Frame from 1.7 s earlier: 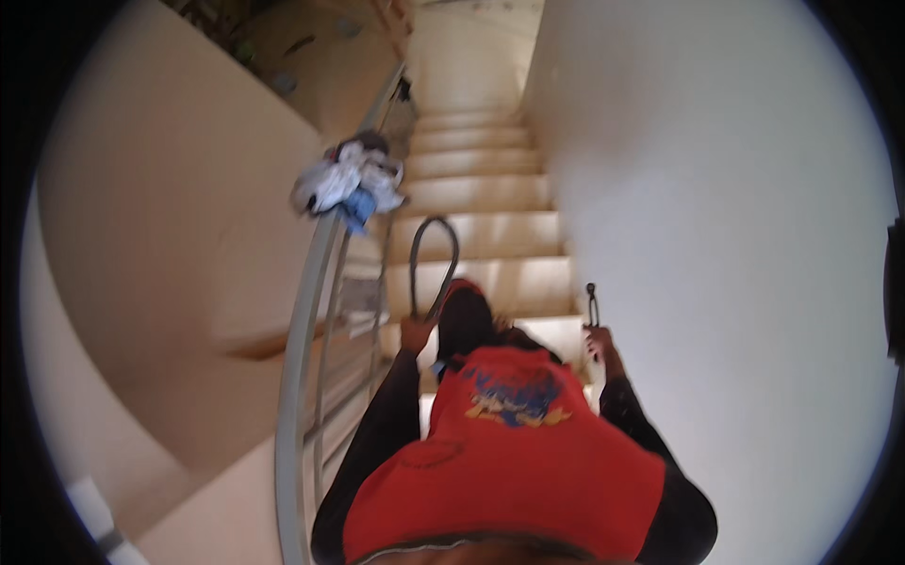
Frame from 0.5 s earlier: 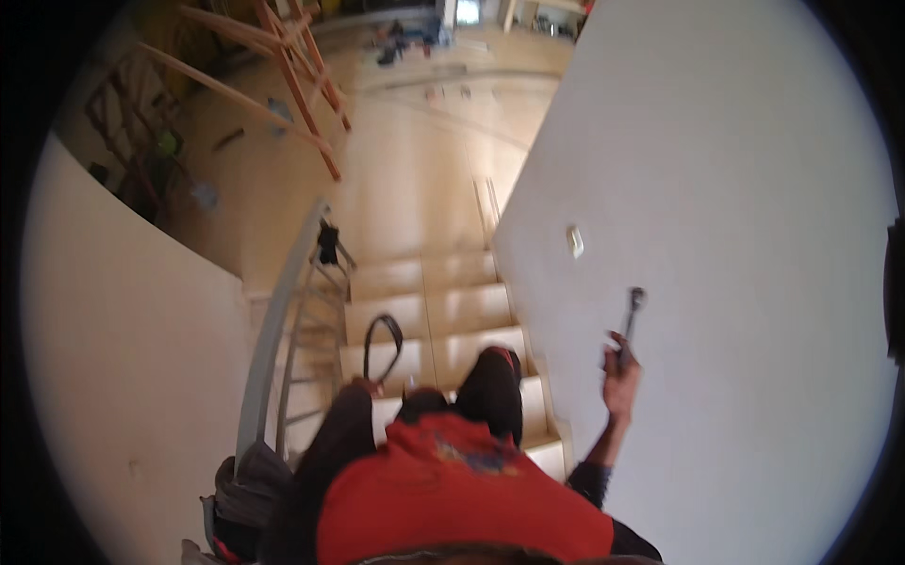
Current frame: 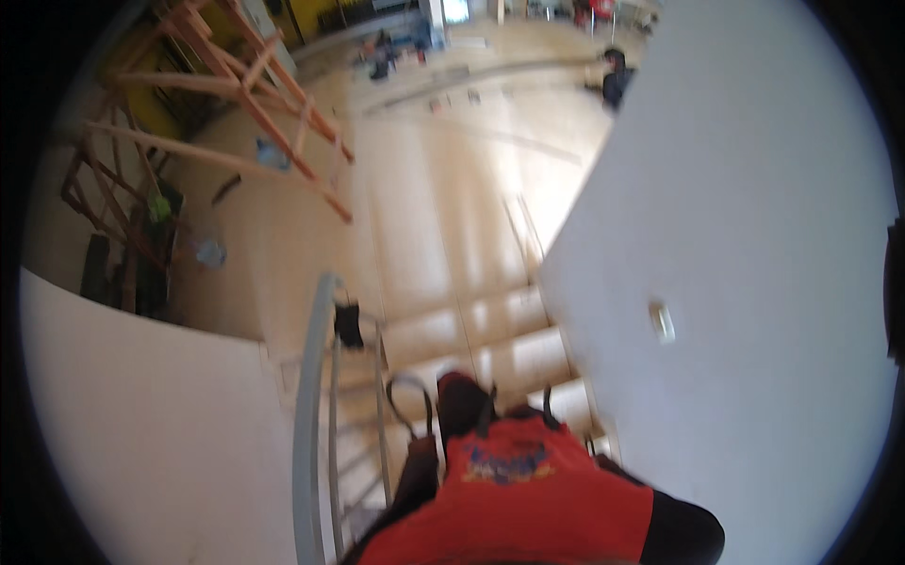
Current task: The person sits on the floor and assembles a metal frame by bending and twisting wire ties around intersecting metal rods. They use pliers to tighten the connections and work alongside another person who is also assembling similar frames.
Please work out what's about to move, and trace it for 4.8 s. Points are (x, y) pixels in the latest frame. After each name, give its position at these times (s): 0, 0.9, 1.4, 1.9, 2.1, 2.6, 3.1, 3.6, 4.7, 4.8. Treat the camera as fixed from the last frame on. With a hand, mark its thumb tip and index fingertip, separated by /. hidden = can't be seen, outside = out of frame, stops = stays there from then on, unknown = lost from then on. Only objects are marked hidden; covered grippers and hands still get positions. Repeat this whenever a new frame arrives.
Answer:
looped bundle of tie wire: (410, 407) (396, 253) (420, 152) (446, 111) (427, 127) (479, 63) (500, 61) (502, 66) (509, 51) (509, 51)
metal pincer pliers: (603, 331) (492, 237) (518, 153) (535, 98) (546, 65) (567, 58) (584, 54) hidden hidden hidden
left hand: (436, 440)/(431, 444) (410, 270)/(409, 276) (423, 161)/(420, 164) (440, 121)/(432, 125) (420, 133)/(418, 135) (479, 73)/(478, 73) (502, 67)/(495, 71) (509, 69)/(503, 74) (516, 55)/(513, 53) (515, 55)/(512, 53)
right hand: (569, 434)/(573, 436) (499, 244)/(500, 246) (501, 241)/(503, 245) (528, 103)/(526, 107) (545, 68)/(547, 71) (522, 137)/(521, 139) (580, 56)/(579, 59) (571, 74)/(572, 76) (567, 67)/(568, 68) (567, 67)/(568, 68)

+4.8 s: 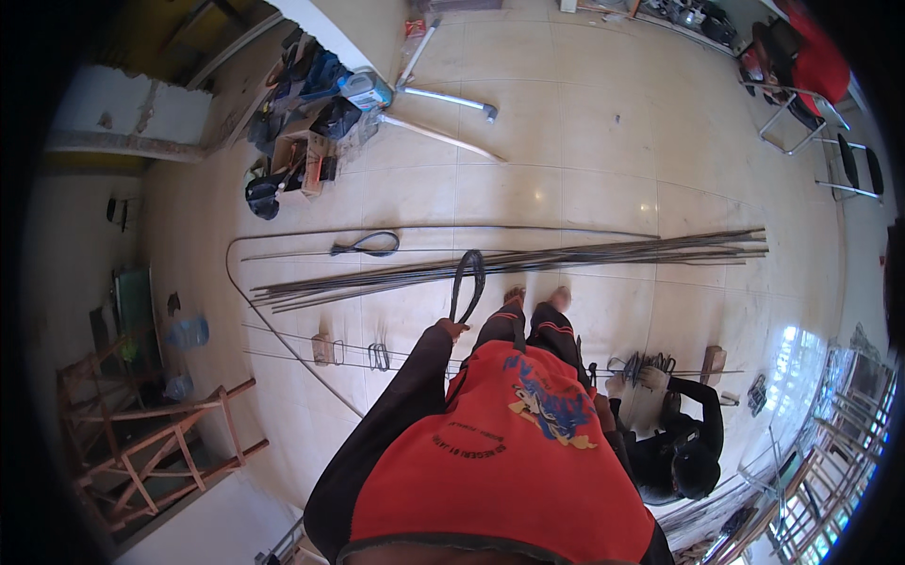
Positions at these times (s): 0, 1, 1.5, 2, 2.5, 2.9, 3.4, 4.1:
looped bundle of tie wire: (468, 287) (465, 271) (513, 226) (534, 168) (618, 112) (641, 192) (627, 260) (585, 275)
metal pincer pliers: hidden (593, 372) (595, 367) (604, 334) (601, 287) (565, 273) (515, 279) (486, 258)
left hand: (470, 326)/(458, 334) (451, 303)/(449, 302) (487, 239)/(483, 243) (504, 189)/(505, 187) (594, 117)/(591, 108) (619, 176)/(615, 165) (609, 227)/(611, 209) (600, 254)/(615, 241)
right hand: (593, 384)/(592, 393) (583, 377)/(574, 388) (583, 370)/(573, 379) (602, 323)/(584, 330) (581, 286)/(575, 287) (544, 267)/(548, 282) (497, 264)/(496, 264) (474, 231)/(468, 232)

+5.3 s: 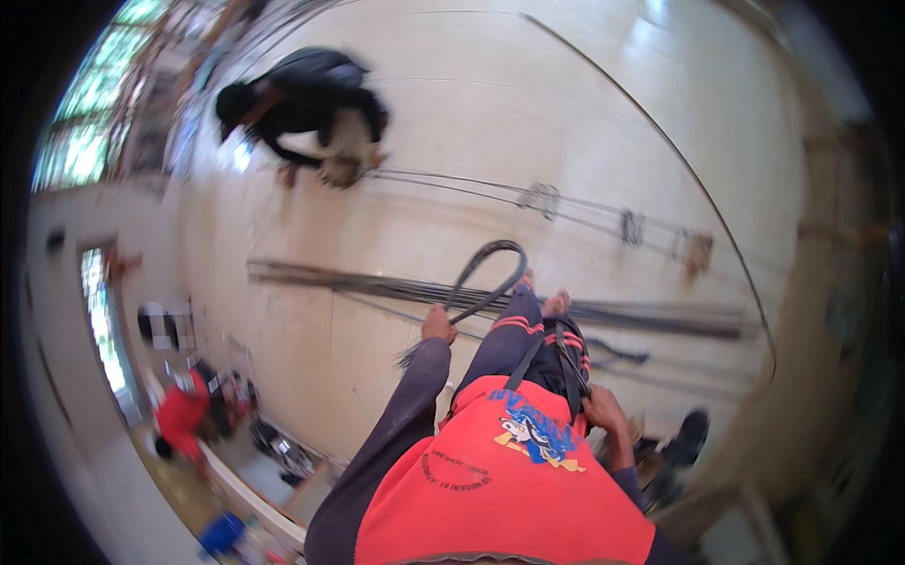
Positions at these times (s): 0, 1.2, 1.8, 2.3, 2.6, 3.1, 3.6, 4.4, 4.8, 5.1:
looped bundle of tie wire: (482, 282) (467, 274) (473, 269) (482, 249) (478, 257) (494, 249) (442, 256) (475, 265) (481, 262) (480, 258)
metal pincer pliers: (573, 379) (576, 370) (568, 249) (556, 253) (551, 255) (556, 265) stops
left hand: (449, 325)/(441, 310) (462, 315)/(452, 321) (462, 296)/(451, 284) (476, 281)/(461, 259) (515, 229)/(489, 226) (504, 229)/(504, 236) (420, 278)/(432, 271) (486, 267)/(480, 257) (485, 256)/(481, 248) (485, 254)/(481, 246)
right hand: (583, 398)/(584, 396) (585, 399)/(588, 394) (586, 269)/(585, 257) (580, 265)/(574, 255) (576, 264)/(569, 253) (564, 248)/(563, 238) (523, 222)/(518, 213) (503, 277)/(499, 272) (503, 262)/(501, 260) (504, 261)/(502, 260)

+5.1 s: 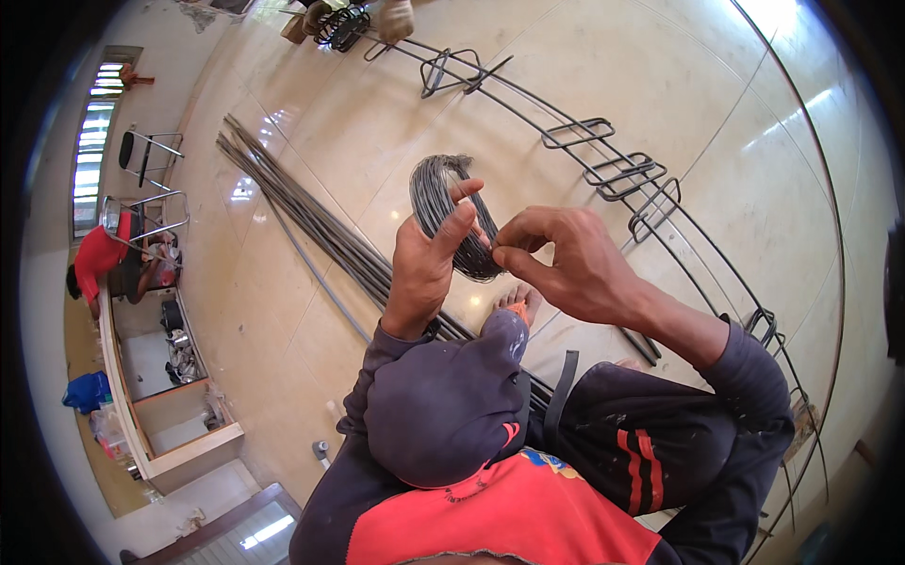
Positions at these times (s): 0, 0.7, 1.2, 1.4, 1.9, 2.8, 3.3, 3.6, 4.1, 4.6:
looped bundle of tie wire: (450, 212) (456, 202) (404, 198) (390, 189) (403, 208) (330, 197) (370, 234) (342, 227) stops
thin tie wire strands: hidden hidden hidden hidden hidden (457, 242) (655, 166) (390, 103) (380, 235) (514, 130)
left hand: (465, 203)/(475, 186) (483, 200)/(486, 179) (477, 187)/(495, 185) (451, 187)/(481, 192) (454, 198)/(465, 210) (394, 179)/(398, 179) (424, 238)/(432, 250) (398, 227)/(416, 231) (246, 173)/(269, 152) (381, 54)/(404, 31)
right hand: (509, 256)/(508, 250) (522, 247)/(527, 239) (525, 253)/(543, 252) (518, 269)/(537, 267) (476, 234)/(487, 235) (623, 358)/(665, 348) (806, 160)/(798, 222) (421, 124)/(577, 128) (460, 275)/(486, 269) (607, 211)/(617, 206)

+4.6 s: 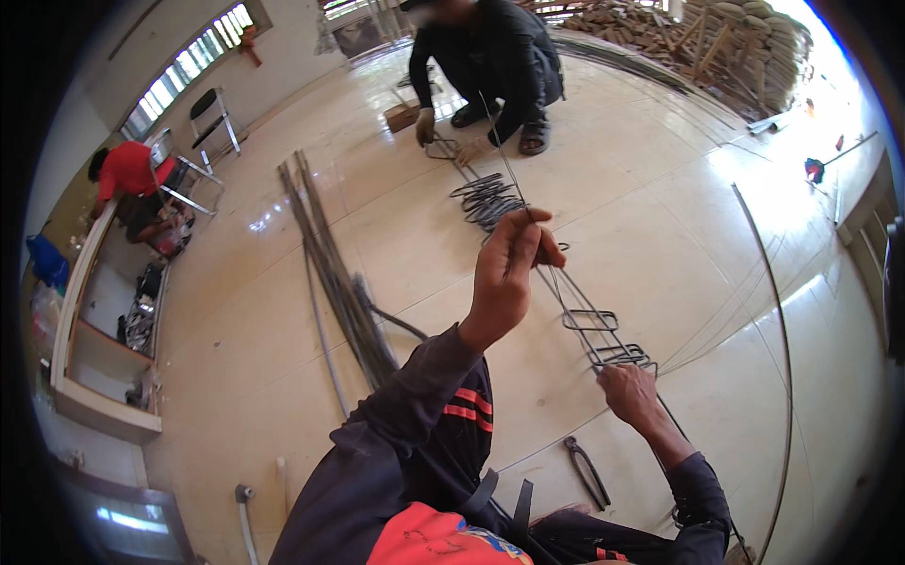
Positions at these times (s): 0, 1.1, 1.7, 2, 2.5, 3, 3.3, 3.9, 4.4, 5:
thin tie wire strands: (566, 304) (655, 294) (650, 294) (658, 299) (627, 299) (625, 289) (640, 291) (634, 300) (641, 294) (531, 299)
left hand: (532, 226)/(547, 216) (605, 322)/(625, 311) (610, 315)/(634, 300) (617, 322)/(642, 309) (596, 315)/(617, 303) (600, 306)/(614, 293) (615, 309)/(628, 301) (615, 318)/(631, 310) (628, 308)/(643, 306) (441, 201)/(448, 191)
right hand: (600, 378)/(608, 377) (688, 283)/(716, 230) (675, 286)/(694, 247) (691, 283)/(726, 228) (646, 289)/(646, 269) (636, 293)/(642, 264) (645, 303)/(651, 266) (642, 304)/(646, 288) (645, 303)/(654, 273) (588, 354)/(580, 333)

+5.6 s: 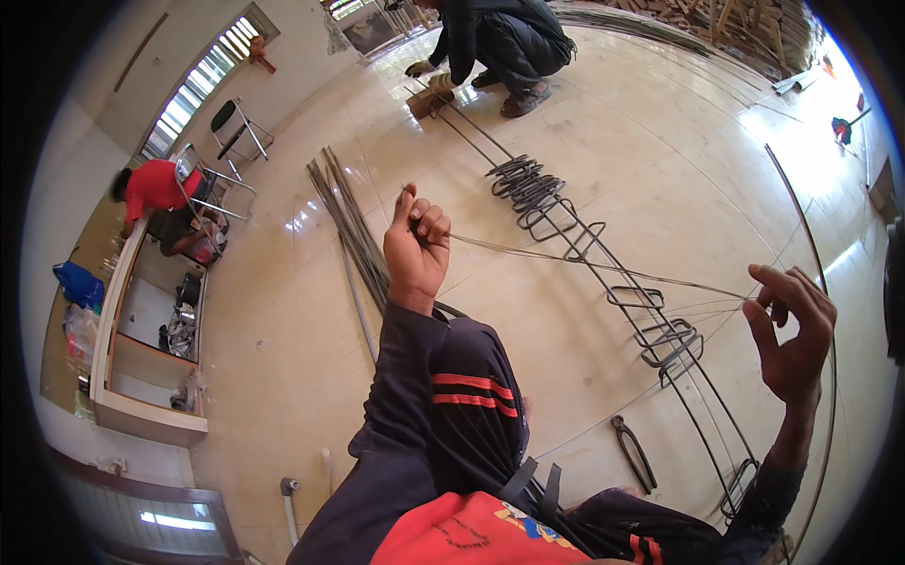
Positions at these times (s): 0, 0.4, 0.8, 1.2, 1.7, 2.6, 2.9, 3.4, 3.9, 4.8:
thin tie wire strands: (601, 267) (609, 241) (498, 291) (499, 255) (455, 199) (579, 213) (617, 220) (652, 209) (648, 236) (491, 293)
left hand: (401, 193)/(411, 185) (417, 190)/(428, 182) (406, 196)/(417, 189) (415, 187)/(427, 179) (347, 123)/(357, 116) (452, 111)/(465, 110) (427, 139)/(434, 134) (426, 132)/(436, 125) (442, 131)/(453, 129) (438, 140)/(452, 139)
right hand: (756, 305)/(756, 278) (777, 263)/(779, 254) (674, 463)/(678, 451) (676, 335)/(665, 331) (696, 367)/(672, 360) (734, 328)/(737, 304) (811, 294)/(800, 266) (836, 245)/(826, 228) (841, 289)/(835, 281) (678, 508)/(658, 512)

